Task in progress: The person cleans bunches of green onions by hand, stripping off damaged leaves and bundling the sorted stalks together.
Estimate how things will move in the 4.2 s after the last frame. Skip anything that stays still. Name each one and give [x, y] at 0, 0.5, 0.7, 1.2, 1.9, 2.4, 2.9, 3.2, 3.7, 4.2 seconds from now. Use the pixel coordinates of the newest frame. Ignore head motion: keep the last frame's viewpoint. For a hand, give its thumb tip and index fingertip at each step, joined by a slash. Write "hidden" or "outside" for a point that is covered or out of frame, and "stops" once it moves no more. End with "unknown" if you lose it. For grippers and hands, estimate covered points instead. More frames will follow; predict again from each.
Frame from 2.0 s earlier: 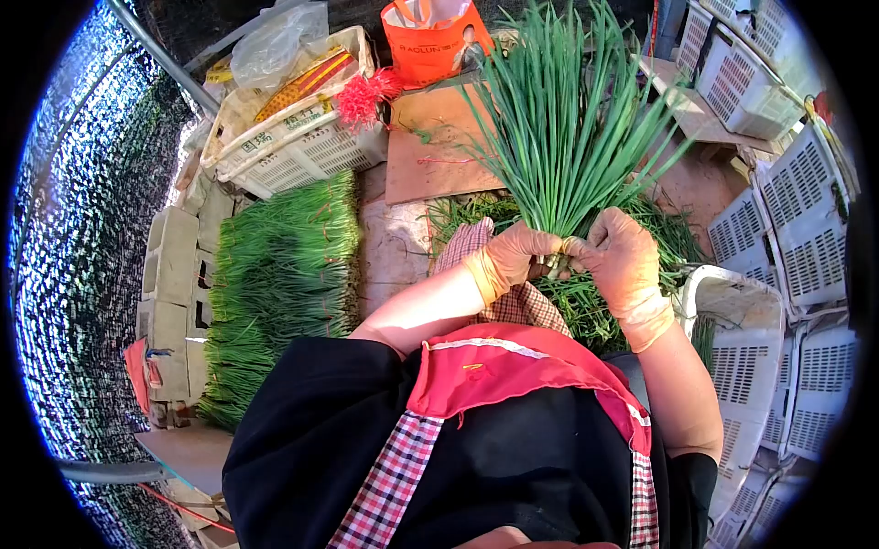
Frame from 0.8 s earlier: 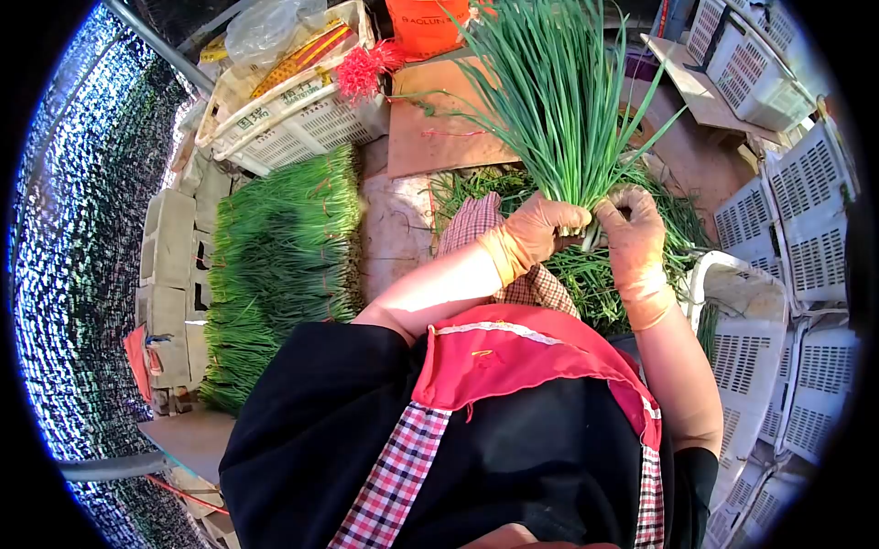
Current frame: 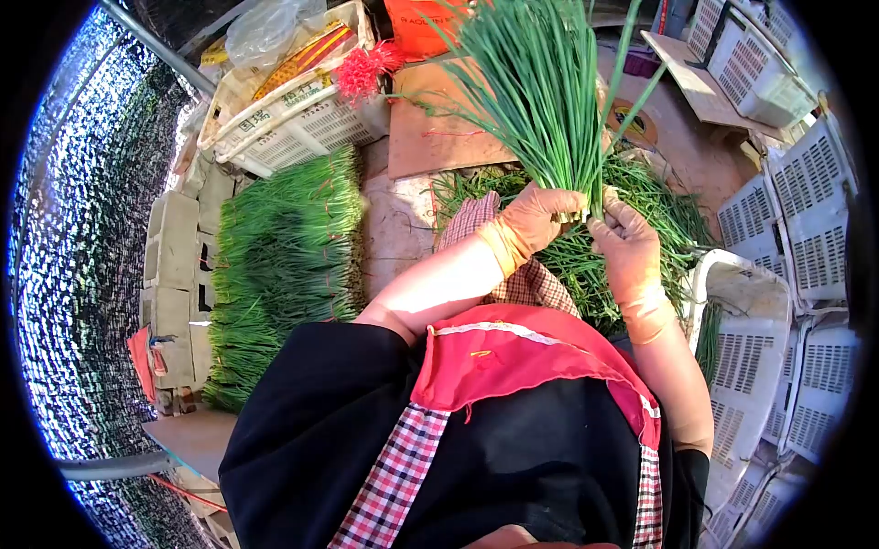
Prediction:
bunch of green onions: [556, 117] [581, 113] [574, 110] [632, 115] [570, 164] [536, 207] [536, 215] [539, 217] [537, 219] [540, 225]
left hand: [584, 202]/[601, 172] [598, 227]/[617, 188] [590, 228]/[606, 191] [599, 249]/[597, 171] [497, 220]/[484, 187] [460, 249]/[446, 224] [466, 253]/[450, 228] [464, 256]/[451, 228] stops
right hand: [591, 223]/[594, 201] [607, 222]/[610, 221] [619, 223]/[632, 206] [602, 192]/[604, 161] [605, 247]/[604, 231] [591, 248]/[589, 232] [592, 256]/[589, 242] [594, 268]/[595, 263] [655, 241]/[661, 224] [696, 219]/[695, 217]

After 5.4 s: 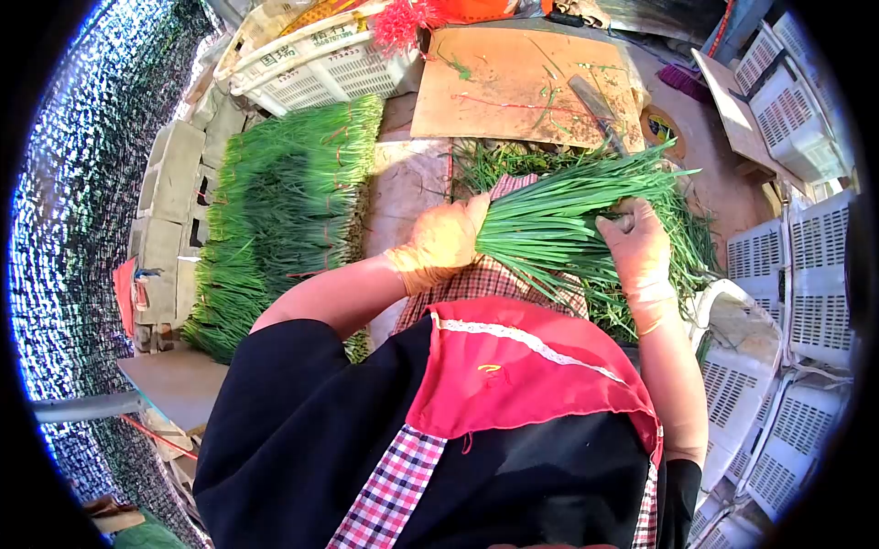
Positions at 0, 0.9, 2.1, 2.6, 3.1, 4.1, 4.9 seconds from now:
bunch of green onions: [556, 217] [561, 211] [539, 175] [517, 131] [522, 137] [528, 63] [519, 73]
left hand: [477, 233]/[478, 202] [491, 241]/[481, 206] [485, 226]/[499, 201] [480, 208]/[489, 170] [469, 196]/[485, 171] [532, 155]/[548, 141] [535, 115]/[525, 113]
right hand: [601, 225]/[617, 213] [725, 246]/[734, 241] [731, 198]/[729, 190] [718, 168]/[720, 144] [666, 147]/[667, 121] [582, 159]/[583, 130] [520, 69]/[524, 79]

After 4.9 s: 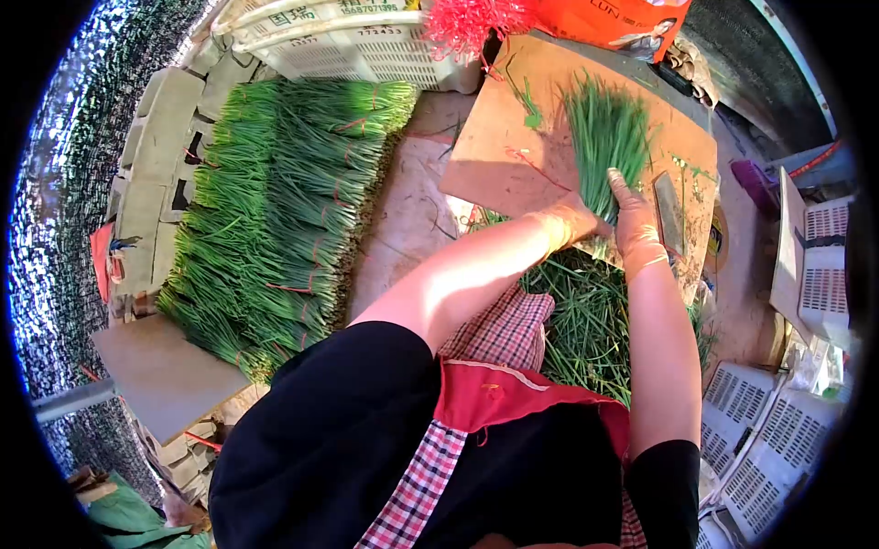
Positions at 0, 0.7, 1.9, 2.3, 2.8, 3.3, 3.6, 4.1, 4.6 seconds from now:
left hand: [603, 234]/[591, 214] [601, 206]/[564, 184] [609, 221]/[550, 163] [606, 211]/[552, 192] [577, 191]/[560, 167] [649, 357]/[631, 314] [661, 377]/[651, 334] [649, 388]/[643, 341] [645, 391]/[639, 345]
right hand: [615, 169]/[609, 172] [603, 230]/[604, 226] [729, 155]/[724, 145] [655, 405]/[673, 387] outside [515, 523]/[527, 519] [515, 514]/[530, 511] [503, 509]/[519, 504] [505, 509]/[527, 503]

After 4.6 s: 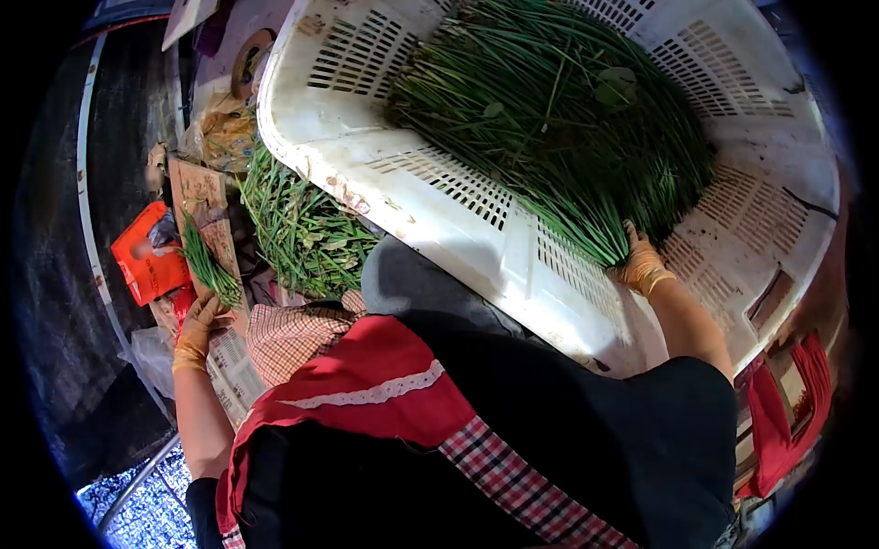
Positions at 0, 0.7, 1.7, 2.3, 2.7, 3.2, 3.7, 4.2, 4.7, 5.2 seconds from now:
bunch of green onions: [584, 220] [580, 223] [582, 236] [555, 110] [74, 151] [96, 214] [142, 197] [127, 213] [185, 310] [266, 354]
left hand: [213, 297]/[214, 291] [219, 295]/[219, 287] [225, 280]/[223, 258] [415, 325]/[436, 173] [90, 287]/[76, 211] [122, 254]/[99, 253] [139, 229]/[127, 214] [137, 285]/[118, 260] [149, 346]/[124, 330] [258, 400]/[258, 393]
right hand: [610, 277]/[628, 223] [606, 268]/[612, 259] [612, 294]/[601, 274] [587, 267]/[519, 183] [144, 262]/[146, 231] [122, 275]/[119, 258] [149, 244]/[140, 224] [121, 261]/[120, 249] [168, 368]/[175, 352] [230, 322]/[240, 289]

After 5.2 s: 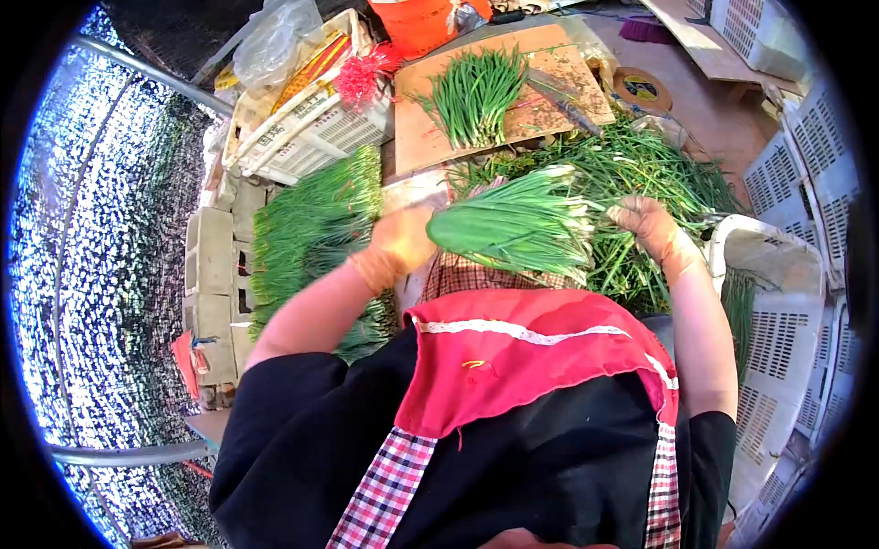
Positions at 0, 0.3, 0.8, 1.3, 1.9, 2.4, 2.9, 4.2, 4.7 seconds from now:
bunch of green onions: [501, 226] [489, 234] [484, 227] [485, 229] [482, 230] [485, 228] [484, 227] [481, 234] [475, 234]
left hand: [445, 234]/[441, 226] [435, 260]/[428, 261] [436, 264]/[432, 260] [437, 262]/[436, 260] [439, 263]/[436, 260] [443, 262]/[439, 254] [444, 261]/[442, 257] [439, 266]/[438, 255] [441, 267]/[448, 253]
right hand: [611, 217]/[610, 207] [677, 193]/[685, 184] [561, 242]/[556, 236] [564, 234]/[565, 216] [562, 231]/[567, 228] [557, 278]/[555, 267] [681, 230]/[680, 226] [581, 222]/[581, 214] [554, 238]/[555, 230]

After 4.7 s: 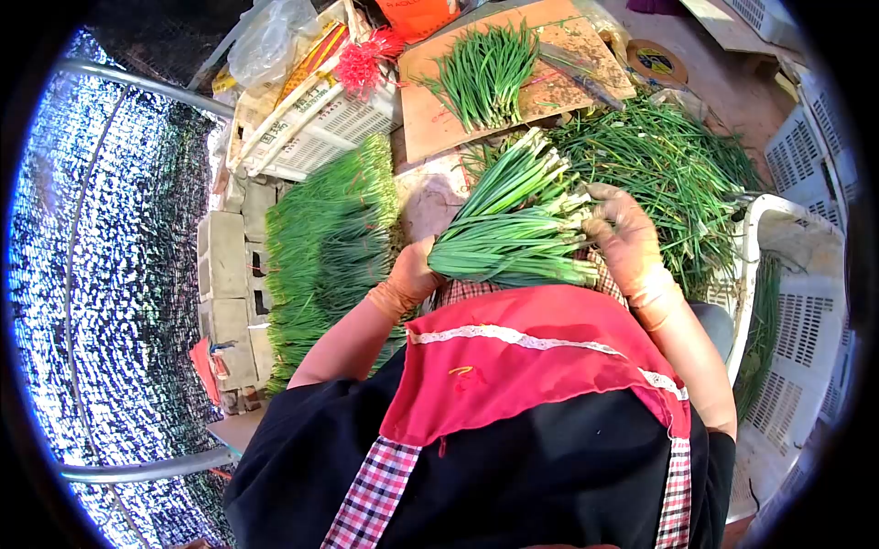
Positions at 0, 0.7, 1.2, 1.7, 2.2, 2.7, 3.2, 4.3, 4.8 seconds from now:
bunch of green onions: [497, 224] [501, 234] [503, 235] [505, 234] [505, 235] [505, 236] [507, 238] [508, 242] [526, 214]
left hand: [463, 261]/[468, 246] [455, 264]/[446, 256] [458, 266]/[453, 256] [460, 266]/[456, 257] [463, 265]/[461, 255] [460, 266]/[459, 253] [458, 262]/[452, 252] [450, 247]/[444, 239] [456, 193]/[449, 177]
right hand: [586, 226]/[588, 217] [667, 176]/[668, 156] [623, 191]/[616, 185] [590, 196]/[579, 182] [589, 199]/[584, 191] [591, 221]/[585, 214] [692, 195]/[698, 174] [662, 171]/[663, 173] [640, 214]/[616, 194]

